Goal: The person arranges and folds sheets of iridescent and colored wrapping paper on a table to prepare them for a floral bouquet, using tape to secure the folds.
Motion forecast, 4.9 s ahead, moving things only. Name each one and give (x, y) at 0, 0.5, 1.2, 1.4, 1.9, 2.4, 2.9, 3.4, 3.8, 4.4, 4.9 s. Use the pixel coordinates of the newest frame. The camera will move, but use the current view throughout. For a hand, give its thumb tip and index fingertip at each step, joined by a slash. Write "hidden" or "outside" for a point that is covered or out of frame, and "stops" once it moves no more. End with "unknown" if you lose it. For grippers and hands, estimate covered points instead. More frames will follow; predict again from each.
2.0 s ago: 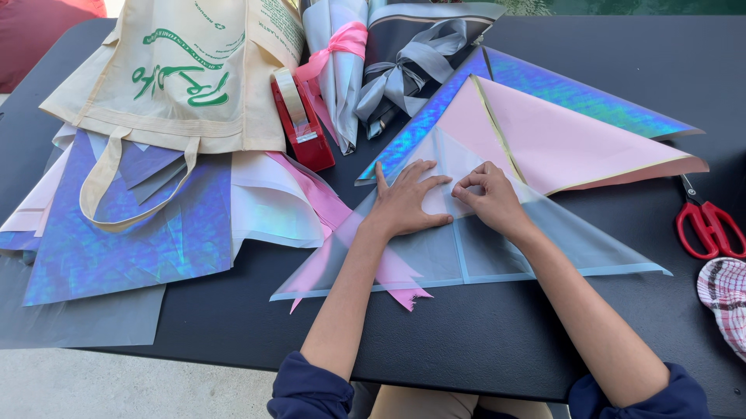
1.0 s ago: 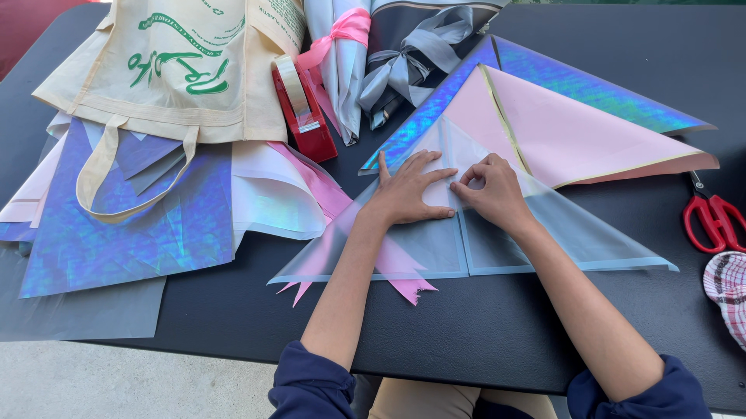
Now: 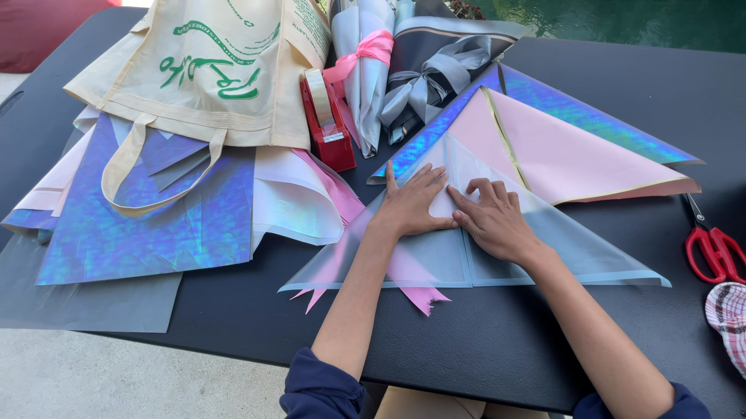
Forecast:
translucent pale blue folded wrapping sheet: (462, 233) (449, 208) (446, 209) (444, 210) (437, 215) (457, 213) stops
left hand: (462, 224)/(448, 179) (426, 203)/(412, 170) (401, 203)/(405, 169) (405, 207)/(406, 167) (428, 205)/(422, 173) (451, 236)/(450, 207) (457, 233)/(462, 210) stops
right hand: (454, 209)/(452, 192) (354, 131)/(351, 132) (339, 143)/(340, 147) (343, 152)/(344, 154) (398, 164)/(399, 154) (491, 241)/(493, 218) (490, 237)/(492, 242) (476, 247)/(478, 253) (478, 247)/(480, 254) (474, 250)/(479, 257) (470, 257)/(494, 234)

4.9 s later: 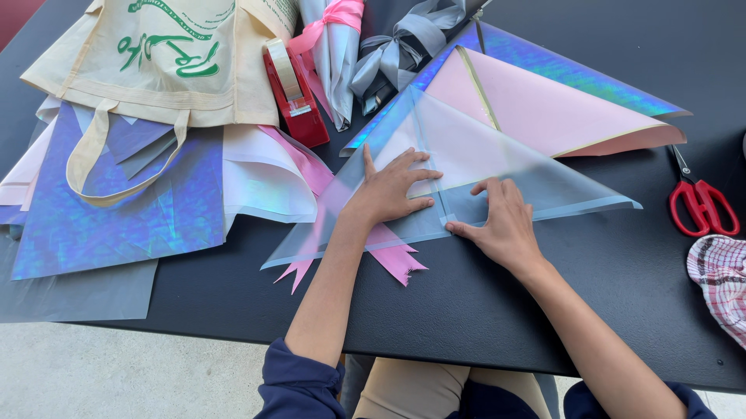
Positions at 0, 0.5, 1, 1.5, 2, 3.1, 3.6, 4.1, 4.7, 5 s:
translucent pale blue folded wrapping sheet: (437, 184) (437, 184) (443, 185) (441, 192) (505, 172) (490, 171) (464, 173) (467, 175) (463, 165) (466, 165)
pink gold-edged folded wrapping sheet: (507, 105) (507, 105) (507, 105) (507, 105) (507, 105) (507, 105) (513, 123) (538, 131) (553, 118) (550, 119)
left hand: (435, 201)/(439, 177) (436, 200)/(440, 178) (435, 188)/(441, 173) (398, 149)/(387, 128) (433, 140)/(427, 127) (517, 197)/(508, 165) (488, 183)/(477, 164) (486, 181)/(480, 161) (483, 181)/(478, 149) (488, 178)/(480, 152)
right hand: (447, 224)/(471, 200) (446, 214)/(465, 203) (506, 173)/(509, 162) (529, 194)/(538, 169) (608, 174)/(609, 144) (550, 144)/(558, 122) (609, 120)/(676, 126) (615, 123)/(627, 120) (647, 122)/(656, 136) (593, 120)/(634, 107)

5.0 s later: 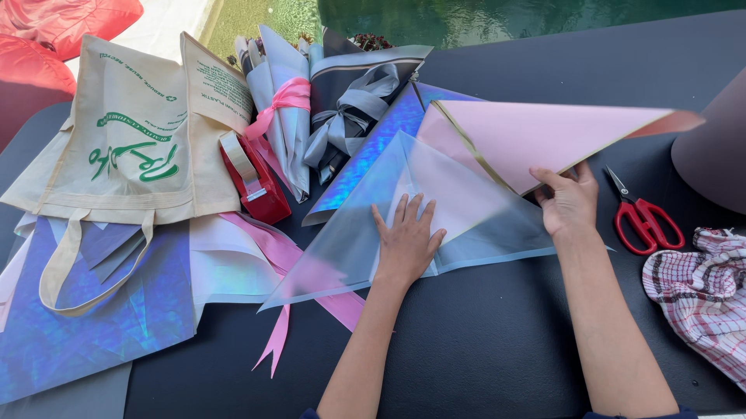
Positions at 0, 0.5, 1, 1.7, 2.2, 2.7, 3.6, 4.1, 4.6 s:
translucent pale blue folded wrapping sheet: (422, 219) (418, 226) (410, 225) (393, 246) (397, 267) (416, 241) (434, 236) (391, 192) (369, 225)
pink gold-edged folded wrapping sheet: (495, 161) (486, 162) (529, 112) (546, 115) (520, 152) (523, 168) (541, 127) (499, 181) (497, 181)
left hand: (443, 229)/(433, 205) (428, 231)/(421, 205) (423, 234)/(405, 200) (377, 216)/(359, 190) (359, 210)/(351, 204) (373, 185)/(366, 180) (382, 179)/(377, 171) (406, 205)/(394, 194) (439, 221)/(427, 194)
right hand: (527, 163)/(561, 145) (503, 198)/(513, 167) (546, 133)/(553, 112) (557, 135)/(569, 110) (542, 179)/(543, 158) (551, 192)/(539, 184) (558, 154)/(553, 138) (516, 215)/(512, 199) (510, 217)/(514, 200)

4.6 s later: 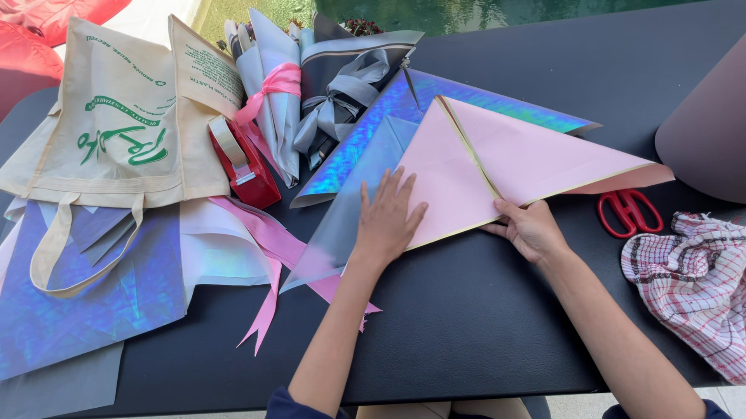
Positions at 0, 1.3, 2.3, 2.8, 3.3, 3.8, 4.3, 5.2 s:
translucent pale blue folded wrapping sheet: (356, 209) (315, 253) (432, 220) (480, 216) (556, 179) (620, 101) (553, 190) (439, 160)
pink gold-edged folded wrapping sheet: (480, 165) (431, 167) (339, 135) (366, 148) (385, 153) (397, 157) (413, 173) (529, 165)
left hand: (423, 205)/(413, 179) (391, 195)/(371, 176) (325, 159)/(325, 159) (362, 169)/(340, 167) (383, 195)/(369, 182) (397, 201)/(381, 192) (414, 191)/(398, 186) (428, 215)/(388, 190)
right hand: (494, 202)/(499, 186) (475, 137)/(473, 87) (420, 156)/(434, 140) (493, 159)/(496, 144) (593, 113)/(581, 105) (699, 3)/outside (453, 114)/(435, 94) (482, 219)/(465, 220)

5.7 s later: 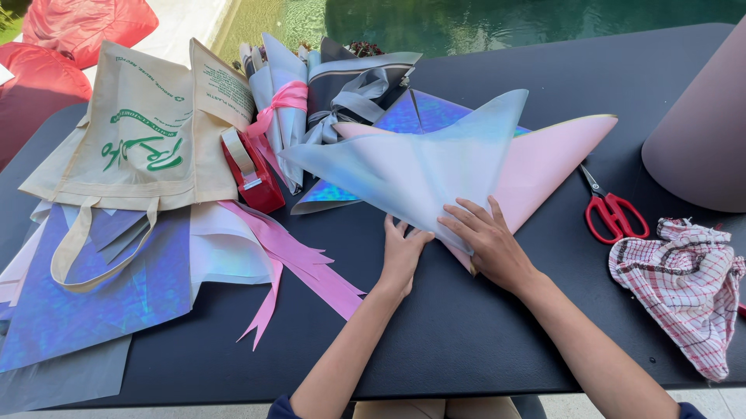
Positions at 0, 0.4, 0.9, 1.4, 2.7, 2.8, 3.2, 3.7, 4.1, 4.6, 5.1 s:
translucent pale blue folded wrapping sheet: (431, 175) (426, 178) (434, 192) (424, 189) (417, 168) stops
pink gold-edged folded wrapping sheet: (519, 180) (516, 180) (523, 189) (515, 173) (501, 135) stops
iridescent blue folded wrapping sheet: (422, 116) (422, 116) (422, 116) (422, 116) (395, 120) (395, 120) (403, 109) (412, 31) (465, 109) (492, 157) (505, 150)
left hand: (439, 232)/(390, 207) (460, 238)/(461, 200) (481, 270)/(488, 238) (487, 279)/(489, 254) (465, 255)/(465, 233) (466, 257)/(466, 234) (469, 260)/(471, 239) (466, 259)/(466, 238) (457, 253)/(457, 230) (475, 267)/(460, 251) (481, 276)/(474, 244)
right hand: (483, 238)/(441, 221) (486, 256)/(456, 222) (512, 249)/(483, 200) (492, 189)/(472, 181) (407, 106)/(414, 105) (413, 108)/(416, 112) (408, 96)/(416, 92) outside (483, 175)/(480, 189) (471, 270)/(457, 223) (475, 245)/(470, 208)

